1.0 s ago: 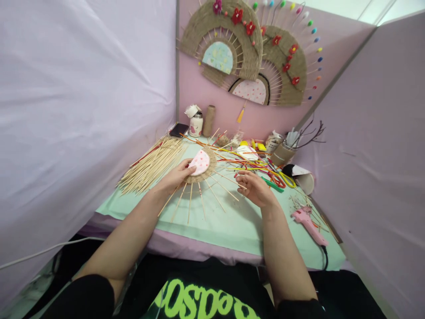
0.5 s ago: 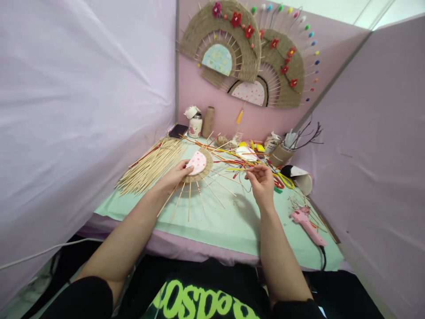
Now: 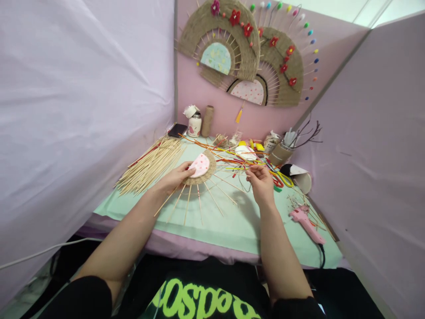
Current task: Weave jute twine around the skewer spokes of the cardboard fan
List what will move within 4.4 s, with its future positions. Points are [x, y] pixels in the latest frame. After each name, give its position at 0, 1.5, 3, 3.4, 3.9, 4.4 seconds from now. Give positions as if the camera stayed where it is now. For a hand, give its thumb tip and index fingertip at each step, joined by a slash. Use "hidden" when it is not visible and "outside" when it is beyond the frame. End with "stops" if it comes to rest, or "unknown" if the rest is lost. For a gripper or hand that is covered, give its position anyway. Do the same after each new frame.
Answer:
cardboard fan with skewer spokes: [201, 169] [197, 163] [208, 173] stops
jute twine strand: [246, 175] [273, 184] [232, 183] stops
left hand: [198, 170]/[199, 165] [194, 163]/[193, 163] [206, 175]/[204, 168] [207, 176]/[205, 169] stops
right hand: [247, 171]/[252, 168] [293, 176]/[292, 182] [231, 181]/[230, 182] stops

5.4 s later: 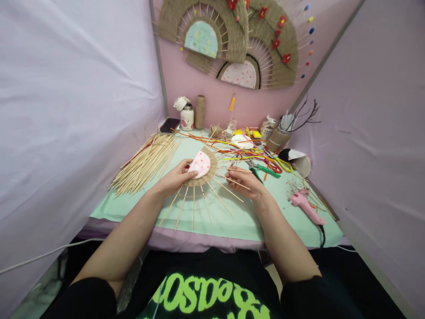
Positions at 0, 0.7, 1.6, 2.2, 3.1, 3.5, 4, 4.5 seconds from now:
cardboard fan with skewer spokes: [203, 168] [199, 165] [203, 172] [202, 172] [200, 169] [195, 159] [187, 155] [186, 154]
jute twine strand: [228, 175] [232, 168] [227, 175] [225, 177] [227, 174] [238, 170] [282, 175] [340, 210]
left hand: [200, 172]/[198, 163] [195, 166]/[197, 165] [199, 174]/[200, 172] [198, 175]/[199, 172] [197, 171]/[197, 169] [191, 163]/[191, 156] [187, 158]/[185, 150] [186, 157]/[184, 150]
right hand: [229, 172]/[229, 169] [230, 171]/[232, 165] [225, 180]/[224, 176] [225, 181]/[223, 179] [224, 183]/[225, 168] [234, 171]/[241, 162] [304, 165]/[308, 167] [415, 211]/[387, 215]

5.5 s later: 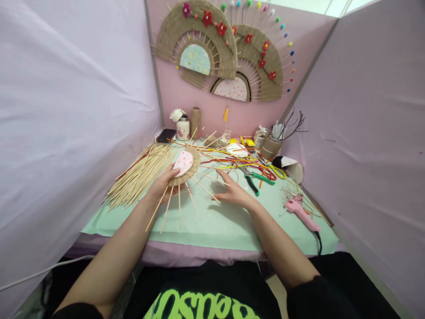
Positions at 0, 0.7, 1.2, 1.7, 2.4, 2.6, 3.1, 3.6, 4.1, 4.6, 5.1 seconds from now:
cardboard fan with skewer spokes: [185, 167] [193, 174] [191, 171] [194, 175] [191, 169] [188, 167] [182, 164] [182, 163] [185, 164] [185, 165] [189, 168]
pink hot glue gun: [301, 214] [301, 214] [301, 214] [301, 214] [301, 214] [301, 214] [301, 214] [301, 214] [302, 208] [330, 192] [281, 185]
jute twine strand: [216, 180] [245, 174] [244, 174] [242, 178] [245, 169] [248, 167] [302, 189] [218, 175] stops
left hand: [183, 169]/[184, 163] [190, 177]/[192, 170] [187, 173]/[188, 167] [190, 178]/[193, 171] [187, 174]/[191, 167] [184, 170]/[185, 167] [182, 168]/[181, 165] [182, 168]/[179, 161] [185, 169]/[182, 161] [185, 169]/[182, 160] [187, 171]/[184, 163]
right hand: [213, 198]/[213, 170] [250, 170]/[251, 167] [248, 174]/[245, 171] [242, 175]/[244, 172] [258, 161]/[256, 165] [268, 162]/[262, 163] [356, 184]/[333, 193] unknown

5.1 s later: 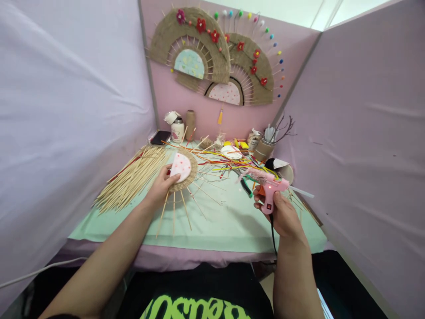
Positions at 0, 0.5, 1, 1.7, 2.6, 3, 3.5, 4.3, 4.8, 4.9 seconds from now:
cardboard fan with skewer spokes: [183, 170] [187, 172] [187, 174] [187, 175] [187, 175] [187, 175] [187, 175] [183, 173] [187, 178] [188, 178]
pink hot glue gun: [269, 186] [235, 187] [229, 187] [229, 187] [230, 186] [231, 186] [231, 188] [285, 206] [285, 212] [285, 212]
left hand: [181, 174]/[178, 165] [184, 178]/[180, 167] [185, 179]/[181, 168] [185, 179]/[181, 168] [185, 180]/[181, 169] [185, 180]/[181, 169] [185, 179]/[181, 169] [180, 175]/[180, 170] [179, 180]/[185, 173] [180, 181]/[186, 173]
right hand: [274, 189]/[260, 188] [243, 192]/[232, 191] [239, 190]/[230, 190] [238, 190]/[229, 190] [238, 190]/[228, 191] [238, 190]/[229, 190] [237, 191]/[228, 192] [284, 207]/[294, 207] [218, 181]/[214, 175] [217, 181]/[214, 178]

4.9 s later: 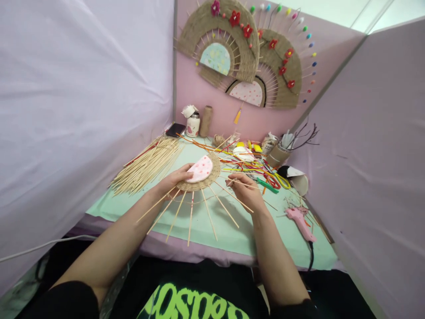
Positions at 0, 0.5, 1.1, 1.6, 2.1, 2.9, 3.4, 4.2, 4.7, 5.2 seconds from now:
pink hot glue gun: [299, 222] [299, 222] [299, 222] [299, 222] [299, 222] [299, 222] [299, 219] [308, 200] [269, 188] [249, 179]
left hand: [195, 174]/[201, 168] [196, 177]/[202, 170] [196, 175]/[201, 169] [195, 173]/[199, 167] [196, 173]/[200, 168] [194, 171]/[199, 165] [194, 170]/[199, 164] [194, 170]/[200, 165] [193, 166]/[202, 169] [196, 169]/[206, 170]
right hand: [232, 181]/[229, 177] [233, 180]/[232, 180] [231, 182]/[230, 183] [230, 184]/[229, 176] [232, 183]/[238, 176] [253, 186]/[258, 177] [297, 222]/[309, 221] [307, 204]/[294, 199] [271, 198]/[251, 188] [249, 185]/[230, 180]

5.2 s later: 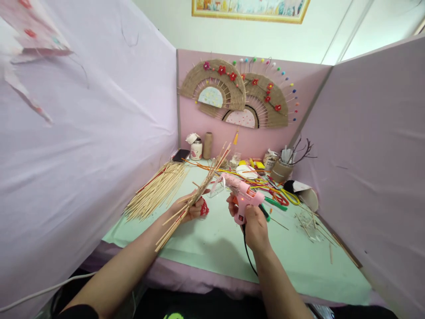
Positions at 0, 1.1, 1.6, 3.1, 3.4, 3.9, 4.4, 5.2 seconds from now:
cardboard fan with skewer spokes: [201, 191] [213, 199] [213, 200] [213, 200] [213, 200] [214, 200] [215, 202] [206, 198]
pink hot glue gun: [244, 197] [247, 200] [244, 199] [242, 199] [242, 199] [242, 199] [261, 197] hidden
left hand: [200, 191]/[209, 191] [209, 198]/[214, 204] [209, 199]/[214, 204] [209, 200]/[215, 205] [210, 200]/[215, 206] [210, 200]/[215, 206] [210, 201]/[216, 205] [201, 195]/[205, 194]
right hand: [247, 203]/[231, 199] [255, 205]/[243, 200] [253, 204]/[242, 200] [251, 204]/[241, 200] [250, 205]/[241, 200] [251, 204]/[242, 201] [268, 203]/[259, 199] [272, 210]/[273, 196]

